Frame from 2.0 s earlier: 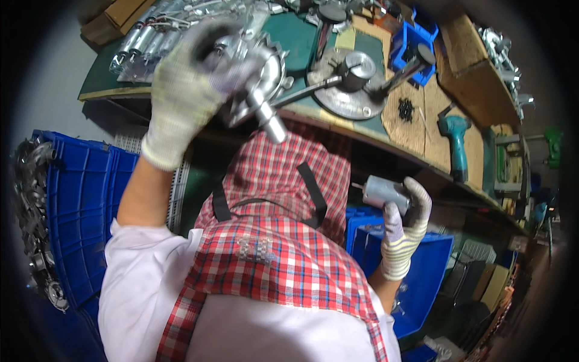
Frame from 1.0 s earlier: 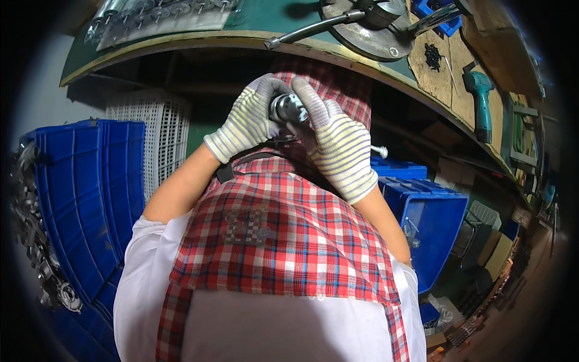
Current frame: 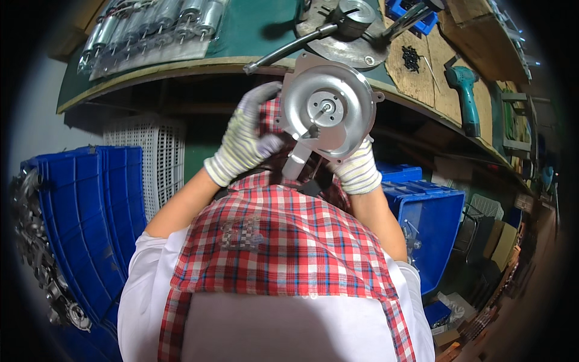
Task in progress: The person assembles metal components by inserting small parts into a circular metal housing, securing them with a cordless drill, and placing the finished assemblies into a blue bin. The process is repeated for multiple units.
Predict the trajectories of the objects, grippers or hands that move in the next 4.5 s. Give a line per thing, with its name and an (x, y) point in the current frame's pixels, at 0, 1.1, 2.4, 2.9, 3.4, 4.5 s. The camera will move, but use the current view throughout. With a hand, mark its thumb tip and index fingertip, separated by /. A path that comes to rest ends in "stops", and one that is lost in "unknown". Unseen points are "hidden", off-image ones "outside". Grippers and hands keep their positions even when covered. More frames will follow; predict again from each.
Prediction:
circular metal housing: (326, 109) (275, 124) (298, 109) (311, 108) (311, 112) (299, 105)
small black screw: hidden hidden hidden hidden (329, 95) (309, 98)
left hand: (274, 127)/(268, 95) (270, 119)/(273, 96) (271, 71)/(314, 81) (305, 110)/(311, 83) (310, 127)/(311, 99) (279, 103)/(286, 92)
right hand: (339, 112)/(321, 103) (297, 113)/(297, 107) (421, 74)/(426, 77) (393, 95)/(391, 83) (335, 106)/(339, 91) (407, 68)/(411, 65)

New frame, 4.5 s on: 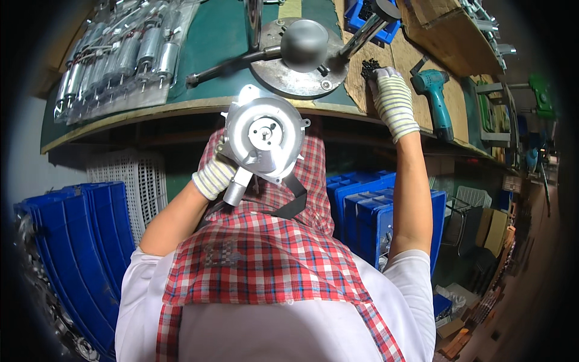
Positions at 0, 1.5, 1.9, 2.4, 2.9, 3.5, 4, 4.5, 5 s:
circular metal housing: (264, 134) (269, 136) (258, 136) (251, 137) (259, 134) (244, 144) (218, 158) stops
teal cordless drill: (433, 91) (433, 91) (433, 91) (433, 91) (433, 91) (433, 91) (438, 87) (343, 191) (324, 187)
small black screw: (272, 126) hidden (264, 128) (258, 128) (267, 124) (248, 134) (224, 152) stops
small black screw: hidden (274, 139) (247, 136) (241, 137) (254, 136) (236, 144) (212, 157) stops
small black screw: hidden hidden hidden hidden (268, 140) (250, 152) (224, 164) stops
left hand: (244, 135)/(250, 122) (277, 148)/(267, 124) (242, 133)/(257, 119) (248, 139)/(247, 114) (257, 139)/(248, 117) (217, 139)/(228, 128) (196, 142)/(207, 138) (199, 134)/(212, 135) (214, 150)/(218, 141)
right hand: (370, 80)/(374, 76) (276, 143)/(283, 134) (363, 89)/(367, 73) (374, 55)/(379, 54) (276, 144)/(275, 138) (382, 100)/(394, 92) (434, 96)/(448, 87) (333, 219)/(331, 194) (314, 221)/(302, 207)

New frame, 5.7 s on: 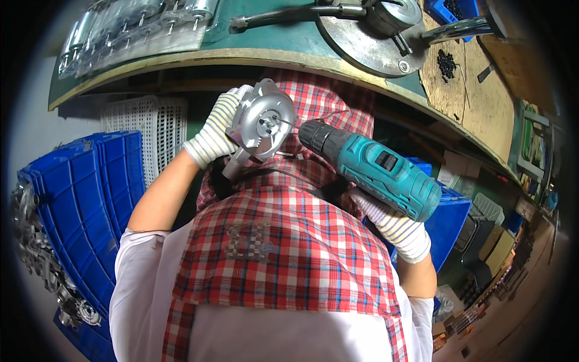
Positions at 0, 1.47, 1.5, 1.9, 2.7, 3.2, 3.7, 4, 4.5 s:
circular metal housing: (265, 122) (266, 120) (267, 120) (265, 116) (266, 118) (267, 115) (298, 43) outside outside
teal cordless drill: (380, 170) (372, 172) (372, 173) (374, 181) (367, 181) (365, 177) (499, 218) (501, 195) (488, 102)
left hand: (261, 137)/(256, 99) (259, 130)/(256, 97) (260, 130)/(256, 97) (244, 84)/(252, 88) (252, 126)/(252, 95) (251, 124)/(254, 97) (283, 26)/(308, 25) outside outside
right hand: (353, 205)/(354, 177) (350, 206)/(342, 185) (351, 203)/(343, 185) (350, 210)/(346, 192) (349, 205)/(344, 181) (346, 205)/(347, 186) (474, 228)/(481, 198) (490, 194)/(497, 183) (487, 114)/(503, 96)

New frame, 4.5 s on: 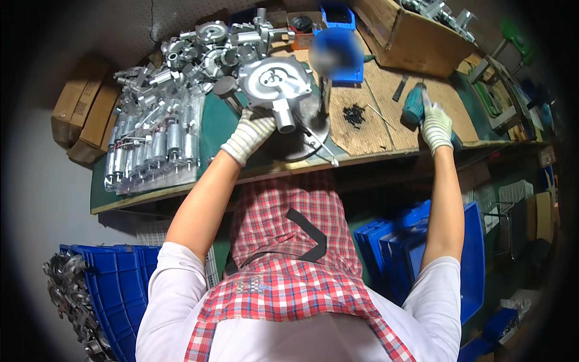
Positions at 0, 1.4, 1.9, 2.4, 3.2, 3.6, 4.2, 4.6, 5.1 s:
circular metal housing: (274, 81) (275, 80) (283, 81) (256, 81) stops
teal cordless drill: (416, 107) (414, 109) (414, 109) (414, 106) outside outside (240, 1) (233, 4) outside
metal clamp lever: hidden (276, 169) (338, 124) (322, 126) stops
left hand: (264, 114)/(265, 99) (284, 103)/(308, 95) (282, 107)/(307, 101) (254, 133)/(247, 108) (320, 37)/(306, 6) (313, 27)/(303, 1) (297, 17)/outside (291, 16)/outside outside
right hand: (424, 116)/(423, 88) (275, 197)/(271, 189) (383, 110)/(387, 96) (426, 125)/(429, 97) (353, 12)/outside outside outside outside outside

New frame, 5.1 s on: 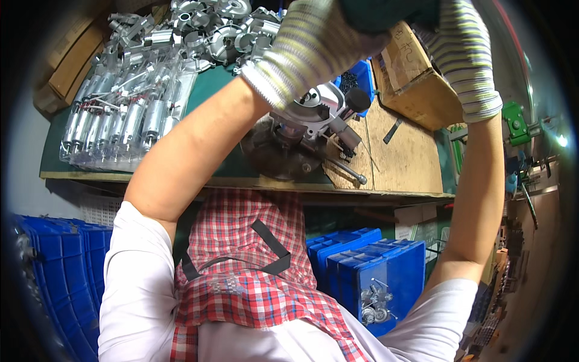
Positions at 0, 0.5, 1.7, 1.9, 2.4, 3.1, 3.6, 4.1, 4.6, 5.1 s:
teal cordless drill: (387, 14) (386, 25) (381, 27) (379, 22) (348, 22) (382, 29) (375, 31) (406, 55) (365, 36) (350, 34)
left hand: (406, 34)/(397, 11) (398, 56)/(395, 46) (372, 70)/(385, 49) (371, 65)/(383, 41) (368, 41)/outside (355, 77)/(385, 42) (382, 83)/(397, 48) (379, 89)/(387, 67) (373, 77)/(380, 42) (370, 68)/(365, 22)
right hand: (397, 14)/outside (413, 25)/(418, 11) (425, 47)/(408, 19) (381, 26)/(384, 3) (389, 12)/outside (422, 46)/(430, 8) (442, 59)/(455, 28) (435, 66)/(450, 37) (401, 26)/outside (398, 10)/outside

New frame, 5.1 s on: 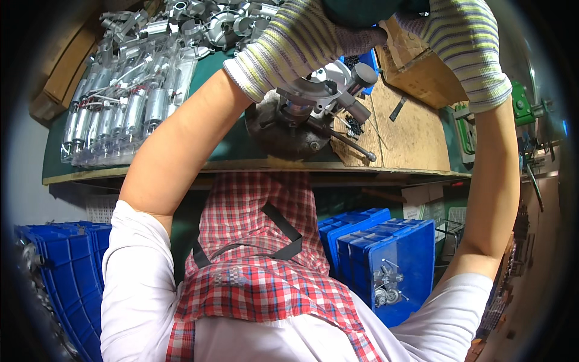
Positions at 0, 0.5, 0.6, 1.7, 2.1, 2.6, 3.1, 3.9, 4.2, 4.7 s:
circular metal housing: (314, 85) (314, 85) (314, 85) (314, 85) (314, 85) (314, 85) (301, 67) (272, 57) (277, 50) (293, 70)
cylindrical silver motor: (295, 110) (295, 110) (295, 110) (295, 110) (295, 110) (295, 110) (285, 98) (268, 78) (270, 72) hidden
teal cordless drill: (371, 12) (380, 9) (384, 9) (456, 137) (411, 128) (419, 140) stops
metal clamp lever: (347, 142) (347, 142) (347, 142) (330, 136) (320, 146) (277, 143) hidden hidden hidden hidden
left hand: (389, 46)/(382, 4) (385, 49)/(377, 18) (382, 48)/(371, 19) (375, 180)/(383, 157) (363, 196)/(354, 191) (284, 157)/(272, 132) (288, 108)/(282, 99) (266, 69)/(275, 63) (271, 71)/(270, 65) (258, 89)/(263, 80)
right hand: outside (422, 17)/(424, 18) (428, 19)/(426, 16) (443, 147)/(459, 131) (409, 139)/(420, 120) (371, 117)/(370, 114) (276, 174)/(279, 162) (371, 241)/(384, 235) (374, 243)/(378, 236) (373, 245)/(378, 237)

